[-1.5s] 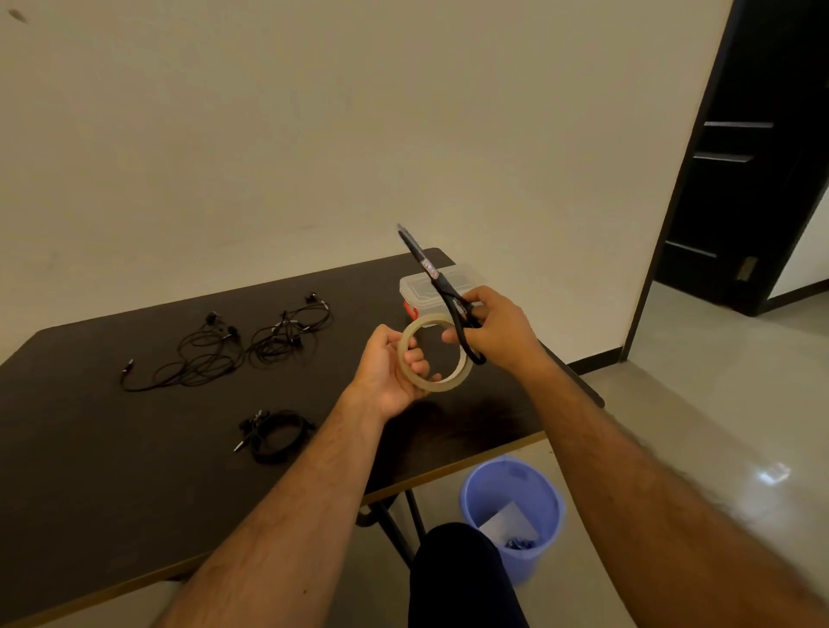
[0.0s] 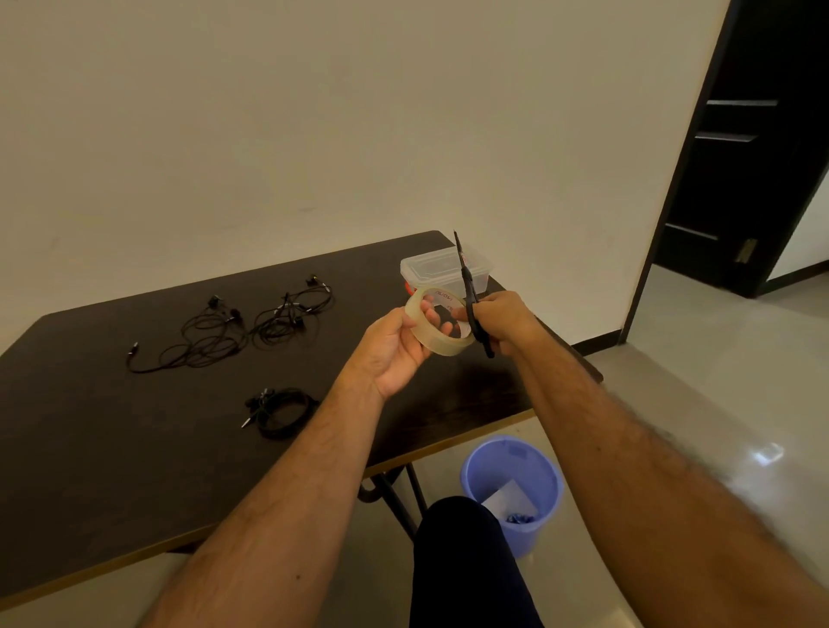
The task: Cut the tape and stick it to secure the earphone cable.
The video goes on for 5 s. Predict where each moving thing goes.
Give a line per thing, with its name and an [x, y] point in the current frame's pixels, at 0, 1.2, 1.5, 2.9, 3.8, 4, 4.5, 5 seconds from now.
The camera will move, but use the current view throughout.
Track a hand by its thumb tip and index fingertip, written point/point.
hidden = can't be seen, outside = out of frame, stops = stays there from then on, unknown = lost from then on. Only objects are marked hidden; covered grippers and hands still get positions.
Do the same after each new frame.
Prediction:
roll of clear tape: [440, 321] [430, 323] [430, 323] [444, 334] [448, 344] [464, 336] [473, 336] [468, 344]
black scissors: [470, 295] [444, 263] [440, 265] [451, 276] [470, 308] [484, 303] [492, 305] [508, 310]
strip of clear tape: hidden hidden hidden hidden [404, 335] [407, 339] [411, 359] [407, 364]
left hand: [428, 319]/[438, 299] [409, 305]/[430, 313] [408, 301]/[432, 312] [409, 318]/[416, 311] [395, 331]/[400, 336] [382, 333]/[389, 339] [377, 357]/[384, 363] [381, 364]/[391, 369]
right hand: [450, 313]/[460, 316] [437, 304]/[448, 279] [439, 303]/[448, 277] [446, 319]/[457, 296] [458, 329]/[471, 333] [484, 327]/[498, 328] [496, 328]/[512, 324] [488, 318]/[499, 331]

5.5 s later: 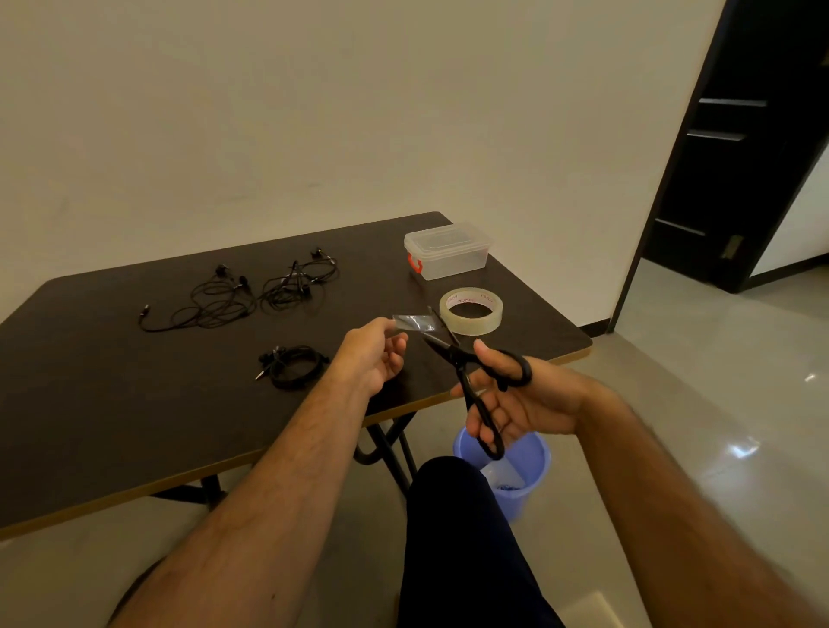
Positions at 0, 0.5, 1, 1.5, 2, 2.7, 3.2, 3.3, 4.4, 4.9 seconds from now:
black scissors: [465, 368] [453, 360] [449, 357] [455, 352] [466, 346] [471, 336] [478, 341] [476, 339] [485, 329] [476, 330]
strip of clear tape: [413, 322] [412, 321] [405, 320] [401, 323] [388, 323] [399, 315] hidden hidden hidden [406, 301]
left hand: [394, 329]/[405, 330] [396, 328]/[404, 327] [391, 328]/[400, 329] [384, 325]/[393, 332] [371, 322]/[379, 324] [390, 309]/[398, 311] [398, 311]/[404, 313] [397, 311]/[405, 313] [403, 304]/[410, 310] [392, 297]/[406, 306]
right hand: [474, 348]/[456, 399] [459, 338]/[439, 391] [448, 346]/[433, 384] [447, 357]/[448, 379] [454, 361]/[465, 371] [482, 364]/[495, 344] [499, 361]/[505, 348] [500, 361]/[506, 346] [521, 348]/[511, 322] [412, 287]/[406, 315]

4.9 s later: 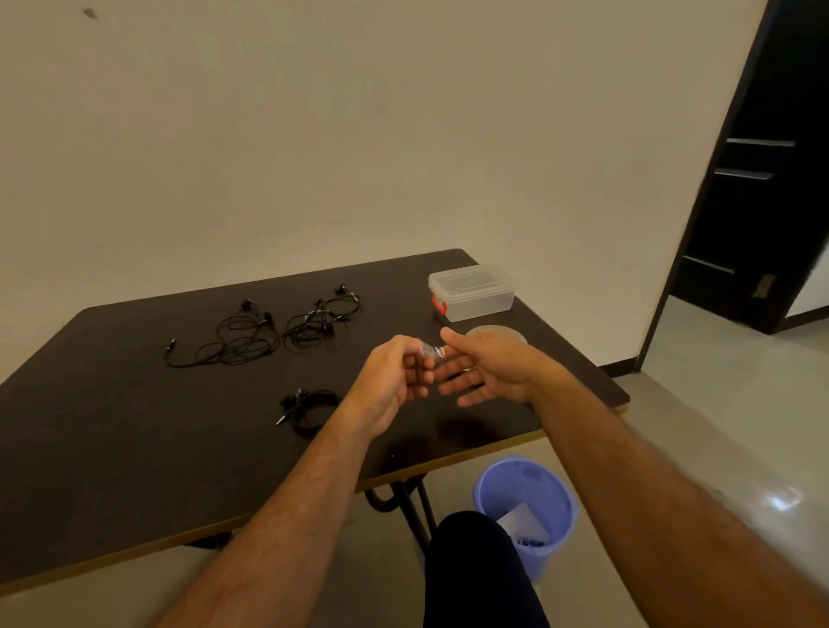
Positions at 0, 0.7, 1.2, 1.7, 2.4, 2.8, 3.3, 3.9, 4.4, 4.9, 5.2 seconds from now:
black scissors: [501, 387] [458, 402] stops
strip of clear tape: [434, 352] [336, 331] [351, 342] [307, 373] [295, 365] [295, 299] [299, 270] [311, 262] [313, 266] [298, 265] [298, 260]
coiled black earphones: [312, 412] [312, 412] [321, 412] [319, 411] [313, 409] [306, 379] [300, 347] [308, 332] [306, 333] [308, 320] [313, 338]
left hand: [419, 347]/[434, 357] [309, 341]/[318, 338] [316, 422]/[334, 399] [315, 422]/[321, 411] [305, 379]/[315, 401] [291, 338]/[312, 368] [277, 327]/[297, 350] [275, 311]/[303, 332] [271, 305]/[287, 328] [266, 296]/[288, 321] [287, 312]/[316, 336]
right hand: [440, 337]/[432, 364] [353, 315]/[355, 326] [365, 333]/[365, 344] [322, 358]/[320, 365] [304, 347]/[306, 354] [318, 288]/[313, 297] [316, 253]/[311, 264] [327, 252]/[317, 265] [315, 248]/[324, 256] [305, 295]/[304, 264] [314, 287]/[301, 260]

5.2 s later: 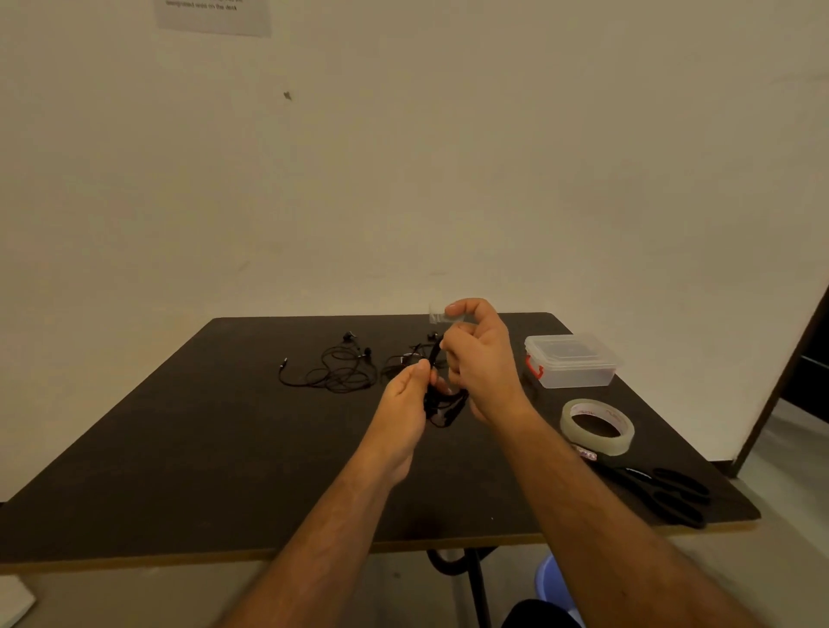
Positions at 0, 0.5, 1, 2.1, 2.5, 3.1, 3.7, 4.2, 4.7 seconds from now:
strip of clear tape: [442, 313] [449, 314] [455, 325] [434, 348] [431, 344] [434, 339] [454, 330] [451, 340] [438, 387]
coiled black earphones: [442, 386] [437, 385] [435, 381] [438, 414] [432, 411] [425, 405] [431, 392] [432, 384] [428, 394]
left hand: [424, 358]/[446, 385] [418, 356]/[437, 383] [416, 345]/[431, 371] [422, 388]/[438, 417] [415, 387]/[435, 408] [397, 371]/[425, 385] [436, 377]/[448, 378] [412, 362]/[430, 381] [417, 360]/[427, 386]
right hand: [451, 339]/[445, 314] [449, 343]/[451, 318] [440, 337]/[453, 326] [430, 355]/[442, 347] [429, 354]/[440, 346] [425, 345]/[440, 344] [445, 336]/[460, 335] [463, 335]/[453, 346] [443, 377]/[453, 373]

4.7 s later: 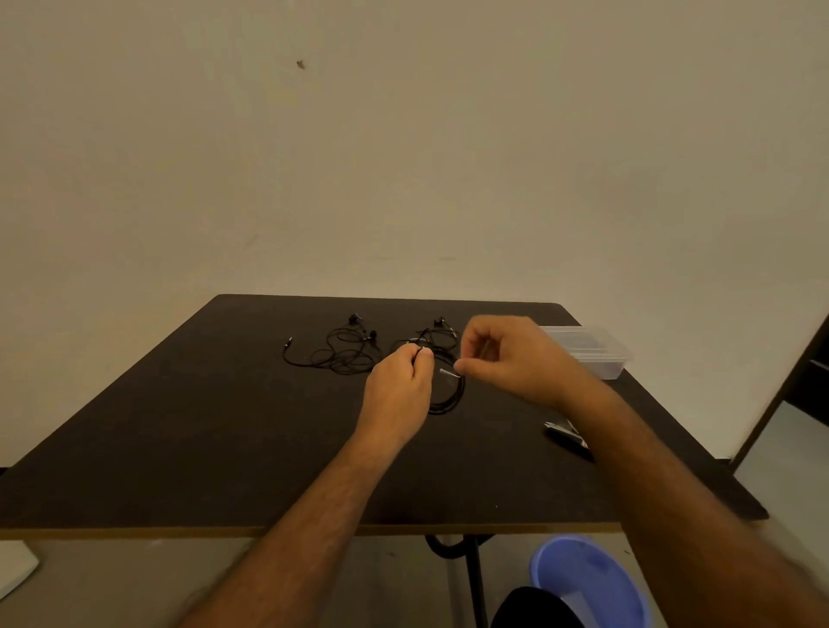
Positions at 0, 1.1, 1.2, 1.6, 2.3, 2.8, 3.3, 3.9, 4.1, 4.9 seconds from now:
strip of clear tape: [449, 373] [444, 356] [444, 352] [461, 362] [463, 372] [445, 370] [440, 368] [435, 366] [439, 368] [438, 377]
coiled black earphones: [438, 379] [443, 382] [442, 385] [452, 390] [457, 395] [439, 394] [432, 393] [436, 397] [438, 396] [441, 404]
left hand: [427, 344]/[437, 371] [435, 347]/[453, 363] [437, 349]/[453, 361] [455, 354]/[468, 367] [451, 361]/[463, 358] [429, 352]/[438, 375] [424, 357]/[438, 379] [432, 357]/[439, 383] [430, 360]/[434, 382] [430, 369]/[442, 393]
right hand: [454, 362]/[465, 359] [447, 357]/[456, 352] [449, 349]/[458, 352] [461, 350]/[453, 365] [451, 372]/[438, 387] [455, 347]/[453, 345] [429, 380]/[432, 369] [436, 368]/[440, 376] [441, 362]/[444, 367] [441, 375]/[435, 359]

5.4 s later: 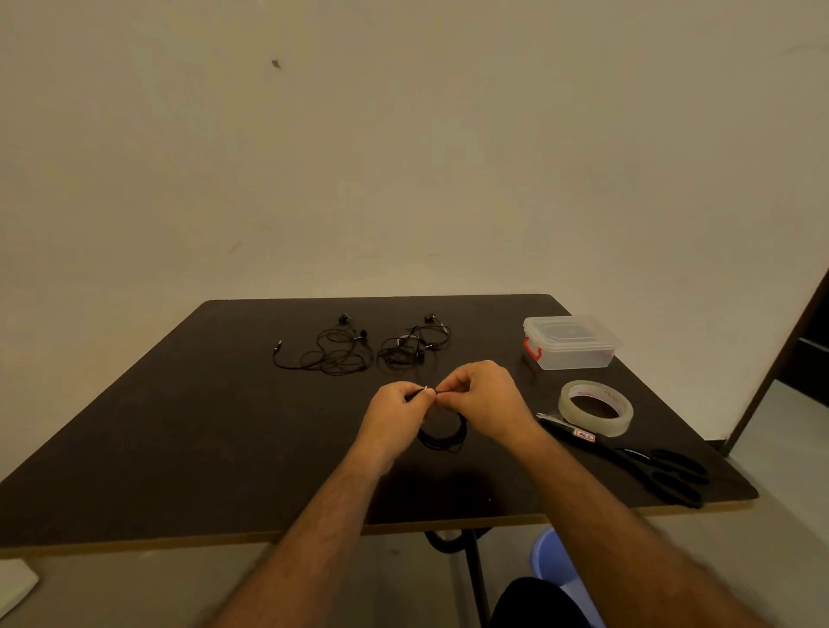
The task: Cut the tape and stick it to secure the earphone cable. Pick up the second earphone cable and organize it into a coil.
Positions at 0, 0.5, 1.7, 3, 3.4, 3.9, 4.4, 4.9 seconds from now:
strip of clear tape: [434, 392] [443, 417] [461, 431] [461, 431] hidden hidden hidden hidden
coiled black earphones: [439, 420] [443, 436] [454, 449] stops
loose black earphones: [335, 348] [335, 348] [335, 348] [348, 333] [351, 295] [423, 133] outside outside
left hand: [430, 388]/[439, 403] [434, 396]/[432, 412] [369, 370]/[366, 365] [347, 289]/[349, 297] [353, 223]/[351, 239] [376, 144]/[367, 143] [414, 80]/[423, 135] [385, 195]/[391, 244]
right hand: [436, 395]/[435, 394] [452, 419]/[450, 418] [418, 379]/[422, 378] [352, 298]/[353, 307] [354, 239]/[369, 255] [460, 192]/[442, 141] [465, 44]/[463, 81] outside

